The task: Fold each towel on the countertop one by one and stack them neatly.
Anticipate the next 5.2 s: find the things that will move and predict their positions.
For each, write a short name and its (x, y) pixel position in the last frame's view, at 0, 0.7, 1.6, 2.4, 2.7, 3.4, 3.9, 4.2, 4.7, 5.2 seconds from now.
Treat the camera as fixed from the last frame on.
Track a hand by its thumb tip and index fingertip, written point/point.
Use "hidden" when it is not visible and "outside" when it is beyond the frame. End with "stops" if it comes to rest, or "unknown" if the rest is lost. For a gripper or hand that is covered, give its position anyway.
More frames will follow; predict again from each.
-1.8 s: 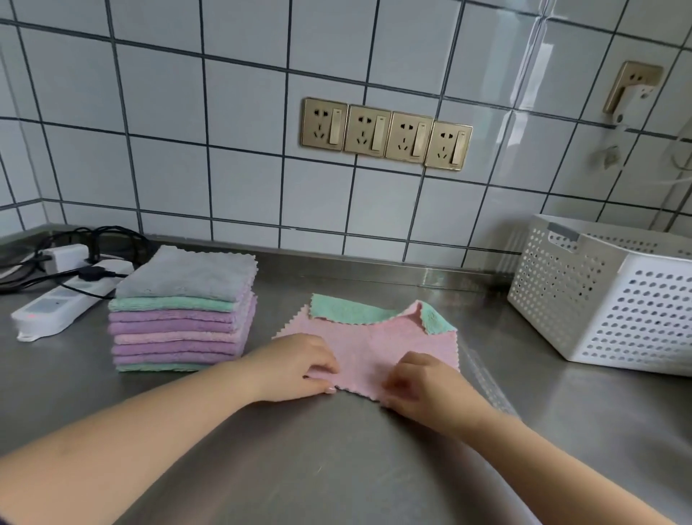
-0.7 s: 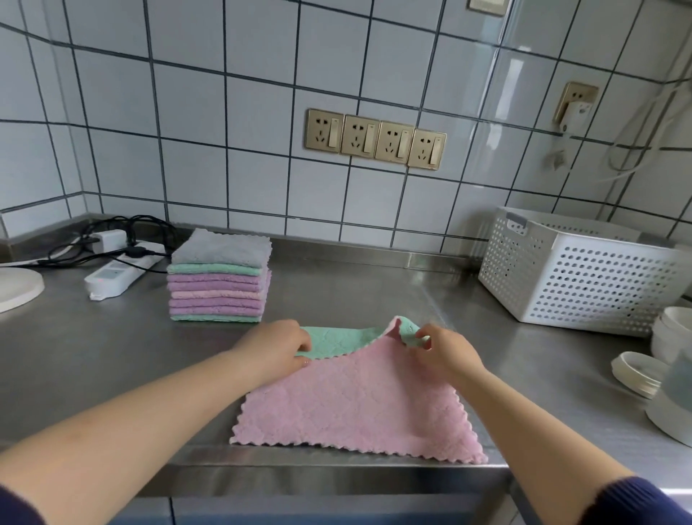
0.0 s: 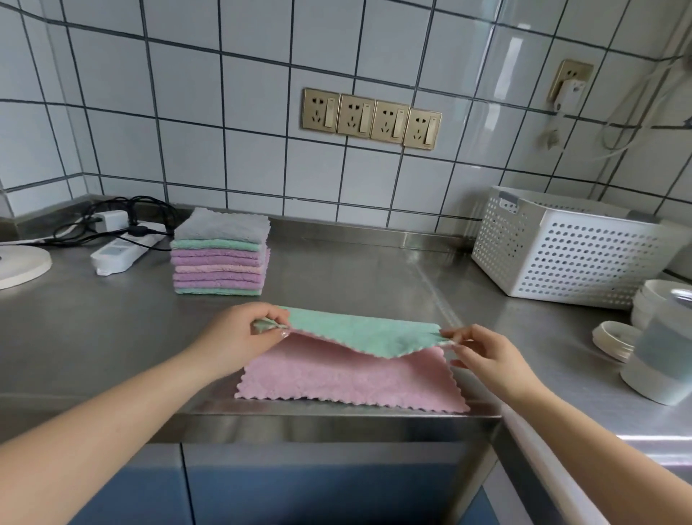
green and pink towel: (357, 357) (354, 367) (342, 367) (367, 370) (358, 378) (365, 322) (356, 324) (356, 325) (356, 336) (352, 327)
left hand: (286, 332)/(291, 329) (278, 387)/(263, 391) (309, 351)/(302, 319) (319, 382)/(318, 389) (310, 343)/(321, 343) (314, 333)/(317, 332) (326, 317)/(332, 302) (324, 321)/(331, 308) (344, 305)/(351, 288) (340, 323)/(334, 302)
right hand: (454, 346)/(453, 351) (454, 404)/(456, 406) (365, 353)/(375, 324) (385, 334)/(372, 332) (395, 357)/(394, 357) (402, 340)/(397, 346) (386, 318)/(392, 304) (391, 330)/(382, 331) (359, 308)/(353, 294) (360, 325)/(368, 309)

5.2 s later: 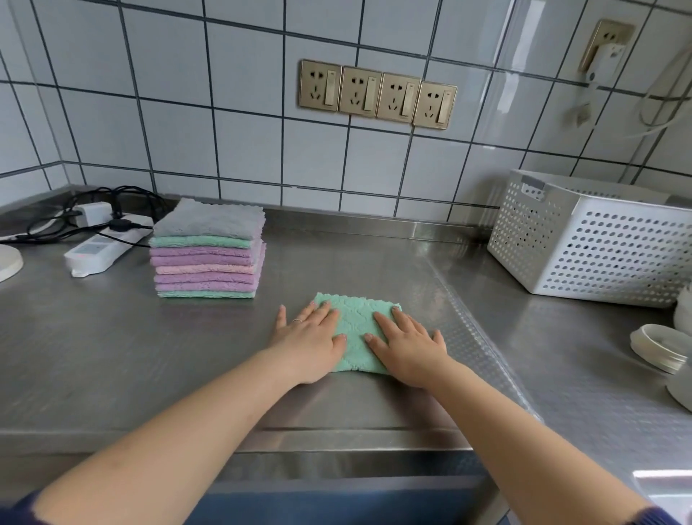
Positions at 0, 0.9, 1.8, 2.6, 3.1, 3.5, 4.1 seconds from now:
green and pink towel: (357, 333) (337, 323) (236, 191) (219, 215) (219, 219) (222, 224) (217, 199)
stack of folded towels: (209, 250) (209, 250) (209, 250) (209, 250) (213, 238) (216, 243) (211, 214)
left hand: (342, 330)/(336, 305) (288, 315)/(299, 304) (209, 181)/(213, 174) (185, 211)/(196, 204) (182, 197)/(194, 237) (183, 208)/(194, 237) (166, 152)/(201, 209)
right hand: (365, 332)/(375, 312) (362, 316)/(375, 323) (257, 186)/(253, 191) (247, 220)/(247, 224) (247, 207)/(262, 248) (253, 227)/(250, 254) (250, 197)/(241, 231)

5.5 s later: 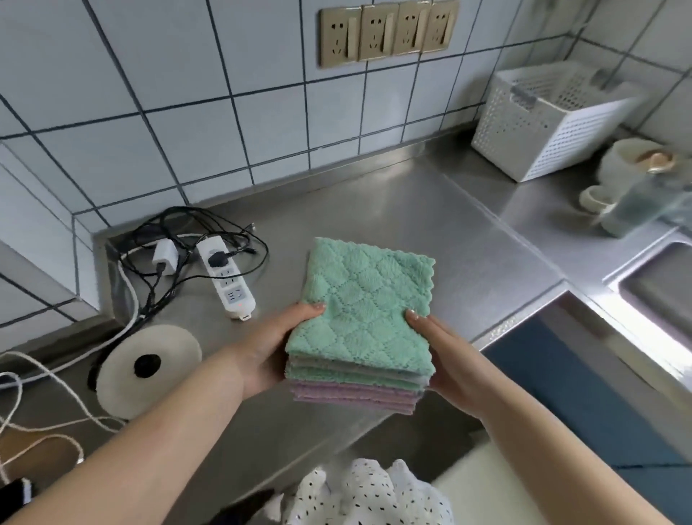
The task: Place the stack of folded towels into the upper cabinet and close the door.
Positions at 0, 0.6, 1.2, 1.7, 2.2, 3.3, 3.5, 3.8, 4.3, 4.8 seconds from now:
green and pink towel: (364, 305) outside hidden hidden hidden hidden hidden hidden hidden hidden
stack of folded towels: (360, 333) outside hidden hidden hidden hidden hidden hidden hidden hidden
left hand: (329, 307)/(345, 309) outside unknown
right hand: (404, 315)/(389, 311) outside unknown

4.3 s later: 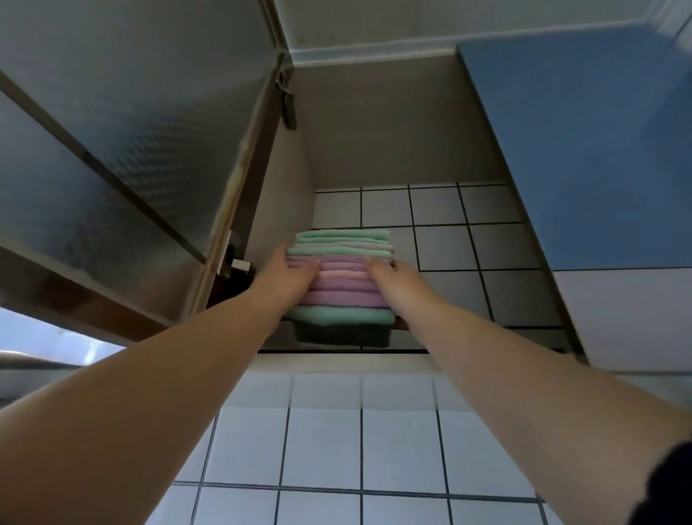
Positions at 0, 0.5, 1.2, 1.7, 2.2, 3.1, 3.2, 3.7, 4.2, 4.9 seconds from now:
green and pink towel: (343, 236) (331, 255) (325, 272) (316, 272) (317, 272) (314, 266) (314, 276) (318, 275) (309, 269) (309, 269)
stack of folded towels: (342, 281) (329, 298) (323, 308) (317, 307) (320, 308) (320, 304) (319, 309) (322, 307) (308, 302) (308, 302)
blue cabinet door: (124, 157) (124, 157) (124, 157) (124, 157) (124, 157) (124, 157) (124, 157) (124, 157) (124, 157) (160, 71)
left hand: (325, 257)/(312, 243) (311, 287)/(294, 248) (310, 306)/(299, 276) (294, 317)/(274, 281) (279, 319)/(284, 307) (278, 324)/(281, 312) (276, 327)/(279, 312) (287, 306)/(289, 290) (131, 446)/(153, 397) outside
right hand: (365, 256)/(361, 266) (335, 295)/(364, 283) (323, 320)/(339, 301) (320, 337)/(339, 297) (338, 292)/(353, 294) (343, 285)/(342, 288) (341, 299)/(339, 300) (354, 291)/(348, 272) (350, 360)/(320, 311) outside

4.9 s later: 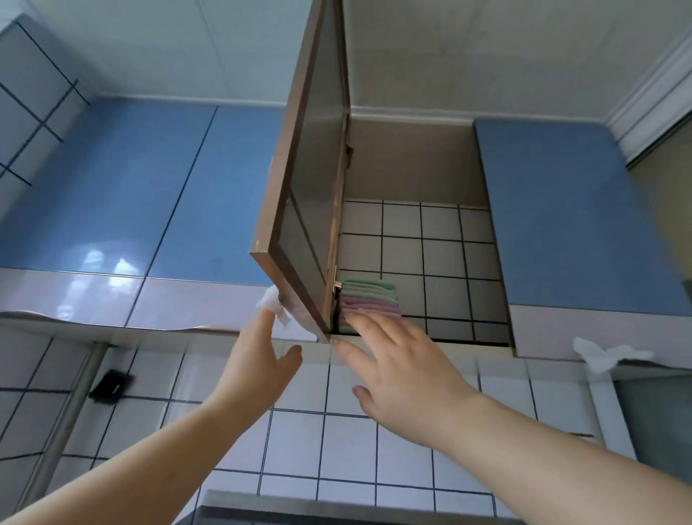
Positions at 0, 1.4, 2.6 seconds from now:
blue cabinet door: (308, 173) (408, 228) (402, 232)
left hand: (295, 340)/(288, 312) (438, 404)/(439, 348) (432, 385)/(435, 346)
right hand: (363, 403)/(348, 351) (458, 398)/(465, 340) (455, 410)/(453, 388)

